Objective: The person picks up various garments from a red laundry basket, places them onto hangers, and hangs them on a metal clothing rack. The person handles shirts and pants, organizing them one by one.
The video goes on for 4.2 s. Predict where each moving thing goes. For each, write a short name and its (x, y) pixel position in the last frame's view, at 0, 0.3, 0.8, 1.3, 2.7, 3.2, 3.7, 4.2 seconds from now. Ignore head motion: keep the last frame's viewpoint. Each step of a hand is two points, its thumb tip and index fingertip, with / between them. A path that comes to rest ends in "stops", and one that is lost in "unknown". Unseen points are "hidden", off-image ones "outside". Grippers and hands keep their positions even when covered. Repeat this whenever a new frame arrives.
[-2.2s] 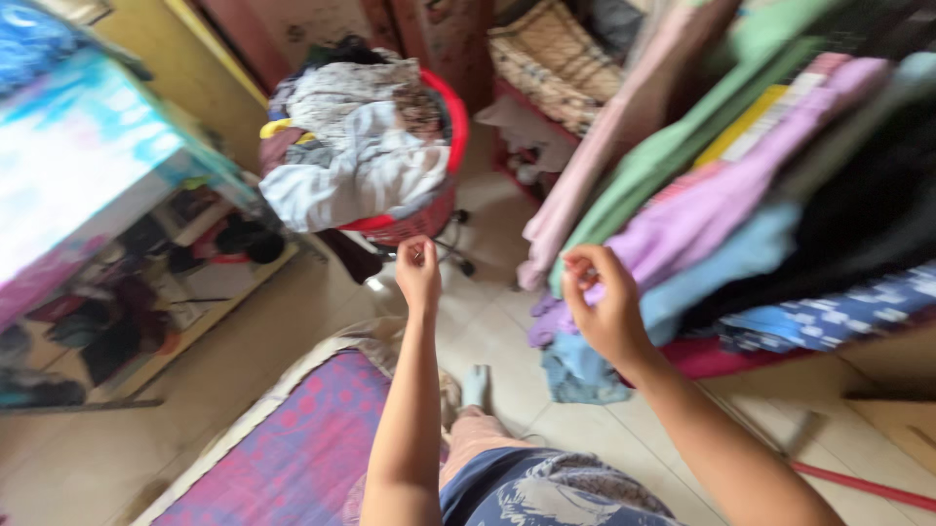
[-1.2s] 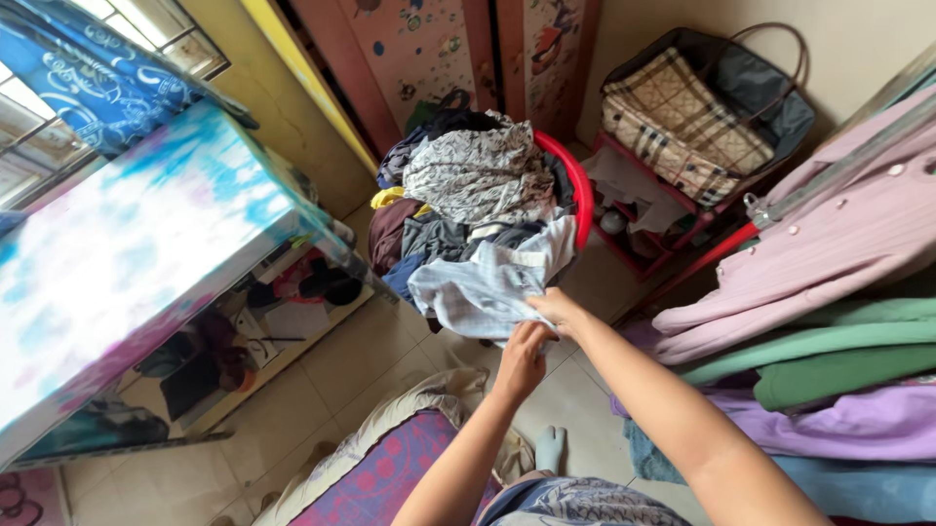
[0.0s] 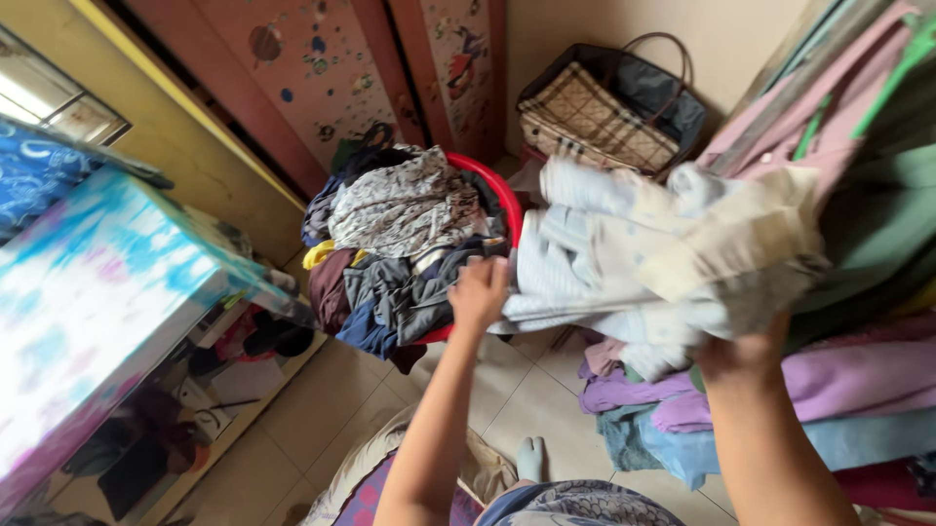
blue and white patterned shirt: (658, 263) (799, 337) outside outside outside outside outside outside
left hand: (502, 271)/(494, 265) (597, 319)/(619, 314) (784, 413)/(790, 415) outside outside outside outside outside
right hand: (711, 293)/(696, 246) (880, 341)/(876, 285) outside outside (931, 467)/(921, 451) outside outside/(932, 449) (891, 521)/(921, 497)

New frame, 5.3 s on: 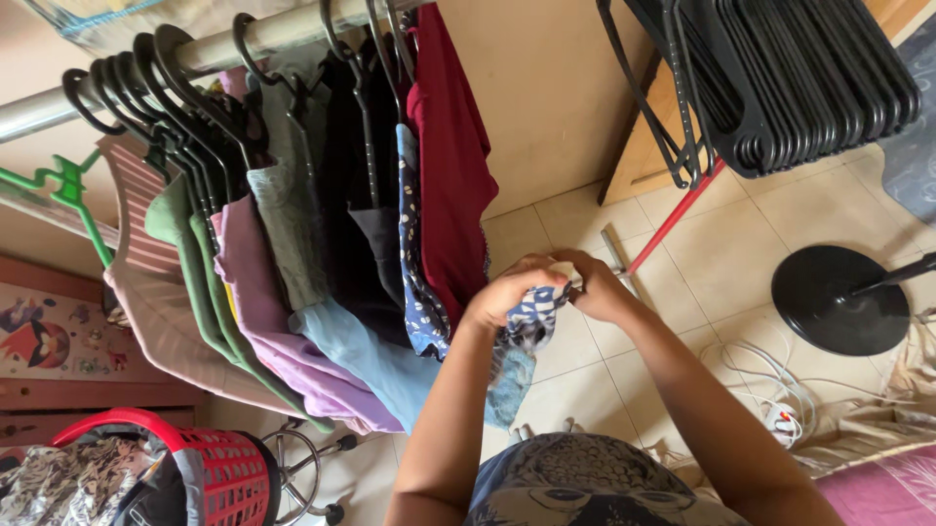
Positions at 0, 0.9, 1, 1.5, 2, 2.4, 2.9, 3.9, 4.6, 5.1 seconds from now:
blue and white patterned shirt: (535, 314) (552, 342) (547, 350) (602, 329) (551, 300) (542, 269) (572, 326) (512, 271) (516, 242) (526, 269)
black plastic hanger: (683, 88) (683, 88) (683, 88) (683, 88) (683, 88) (683, 88) (683, 88) (680, 148) (569, 219) (589, 246)
left hand: (558, 277)/(567, 283) (550, 271)/(551, 250) (550, 270)/(553, 265) (652, 341)/(668, 341) (454, 240)/(462, 238) (519, 260)/(531, 264) (535, 247)/(530, 236) (496, 205)/(503, 199) (525, 168)/(516, 162) (559, 167)/(554, 165)
right hand: (561, 286)/(550, 250) (590, 260)/(593, 257) (568, 306)/(559, 305) (534, 284)/(528, 277) (631, 274)/(624, 261) (596, 301)/(613, 253) (575, 262)/(560, 256) (755, 217)/(755, 178) (614, 287)/(612, 259) (523, 263)/(549, 241)

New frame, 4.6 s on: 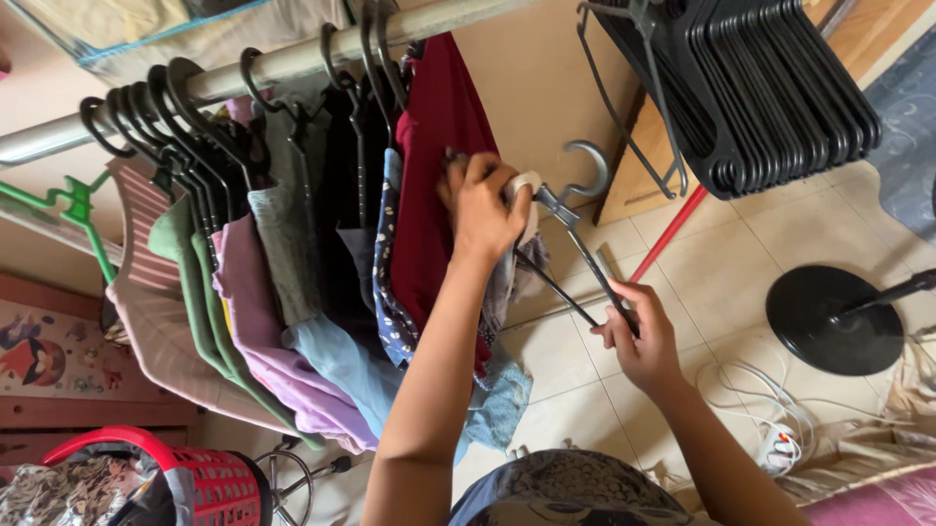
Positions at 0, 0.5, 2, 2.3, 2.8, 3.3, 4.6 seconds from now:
blue and white patterned shirt: (512, 263) (522, 289) (613, 239) (593, 210) (585, 170) (597, 174) (600, 183)
black plastic hanger: (563, 241) (583, 269) (573, 79) (552, 74) stops
left hand: (521, 192)/(512, 186) (552, 192)/(548, 190) (520, 63)/(517, 36) (507, 80)/(500, 57) (512, 160)/(501, 147) (527, 183)/(528, 167) (533, 215)/(526, 200)
right hand: (608, 308)/(606, 280) (520, 282)/(546, 261) (662, 138)/(665, 113) (635, 109)/(629, 81) (577, 200)/(557, 176) (584, 175)/(587, 148) (550, 229)/(555, 222)

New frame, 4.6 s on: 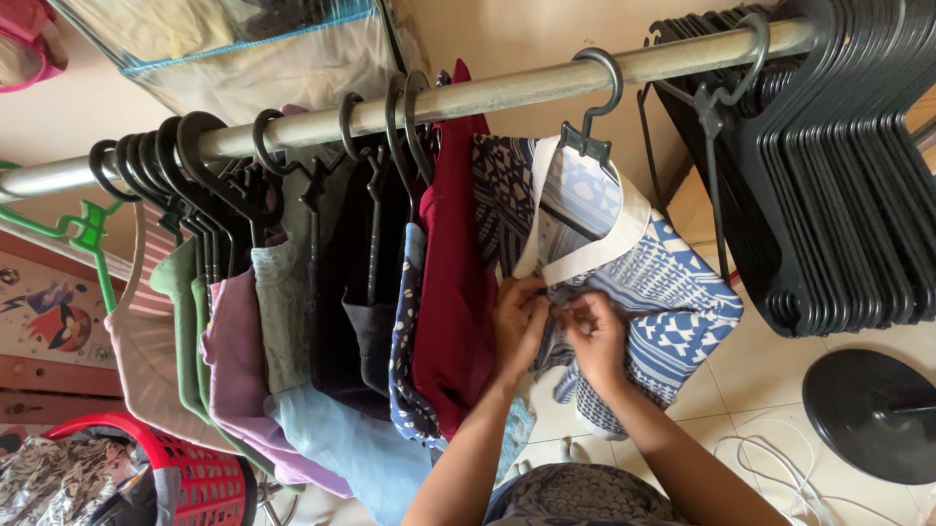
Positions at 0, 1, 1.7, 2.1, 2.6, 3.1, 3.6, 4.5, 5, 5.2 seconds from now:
left hand: (545, 299)/(540, 283) (550, 312)/(542, 299) (543, 312)/(544, 305) (543, 303)/(536, 302) (548, 311)/(544, 305) (554, 317)/(548, 304) (548, 309)/(550, 304) (548, 323)/(547, 323) (546, 334)/(542, 332) (548, 333)/(544, 330)
right hand: (562, 313)/(568, 307) (564, 312)/(570, 301) (565, 312)/(567, 310) (567, 315)/(563, 302) (564, 307)/(565, 302) (561, 306)/(565, 300) (561, 311)/(574, 310) (553, 331)/(556, 326) (570, 323)/(574, 316) (563, 329)/(566, 323)

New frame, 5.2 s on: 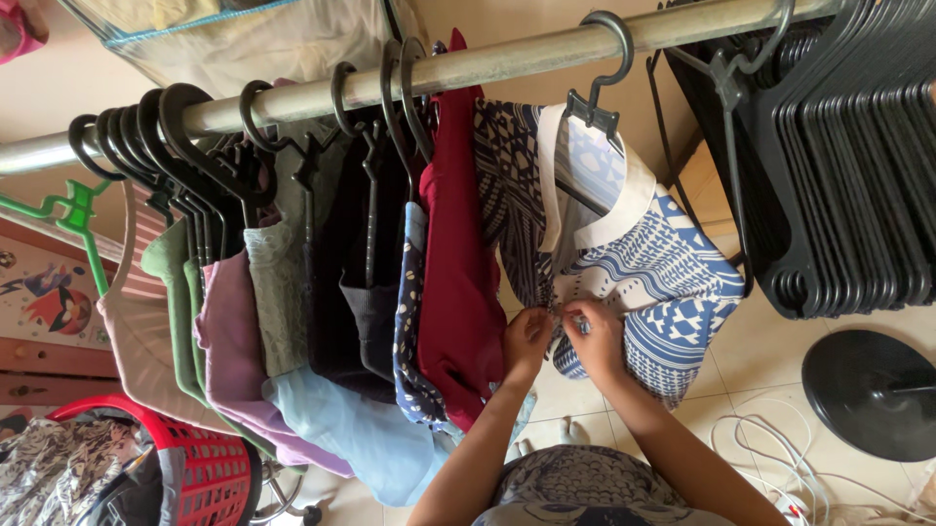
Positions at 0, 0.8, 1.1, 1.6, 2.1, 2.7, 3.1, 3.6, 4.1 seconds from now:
left hand: (550, 319)/(546, 315) (552, 324)/(547, 312) (554, 324)/(550, 313) (546, 316)/(547, 311) (549, 327)/(545, 327) (549, 320)/(547, 314) (552, 292)/(543, 285) (556, 354)/(552, 349) (567, 366)/(565, 351)
right hand: (566, 314)/(569, 308) (559, 317)/(559, 308) (556, 320)/(560, 310) (559, 317)/(568, 311) (560, 333)/(556, 322) (559, 332)/(558, 323) (576, 325)/(576, 319) (588, 347)/(590, 340) (581, 365)/(582, 353)

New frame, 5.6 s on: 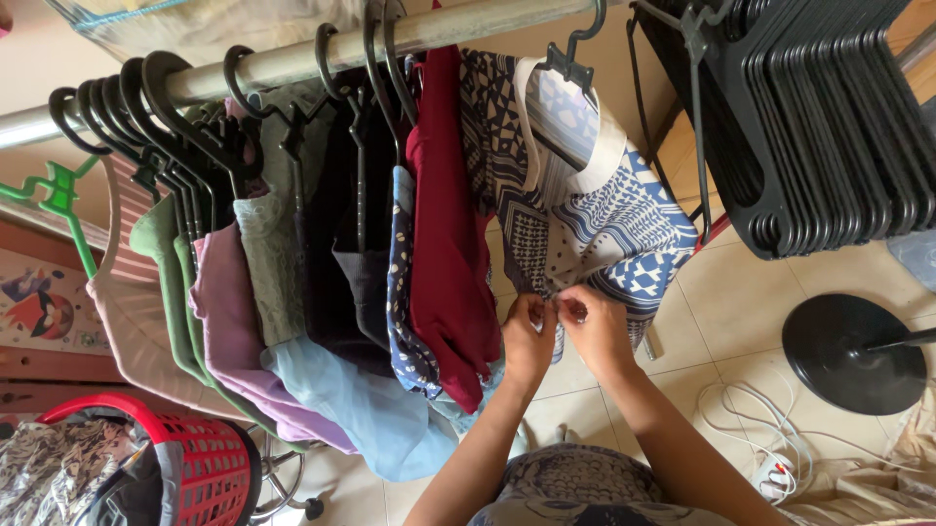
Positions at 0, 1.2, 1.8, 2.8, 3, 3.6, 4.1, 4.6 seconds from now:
right hand: (560, 305)/(561, 296) (552, 308)/(552, 301) (550, 309)/(555, 302) (550, 327)/(553, 319) (555, 321)/(556, 317) (560, 317)/(561, 311) (570, 314)/(570, 306) (560, 318)/(558, 311)

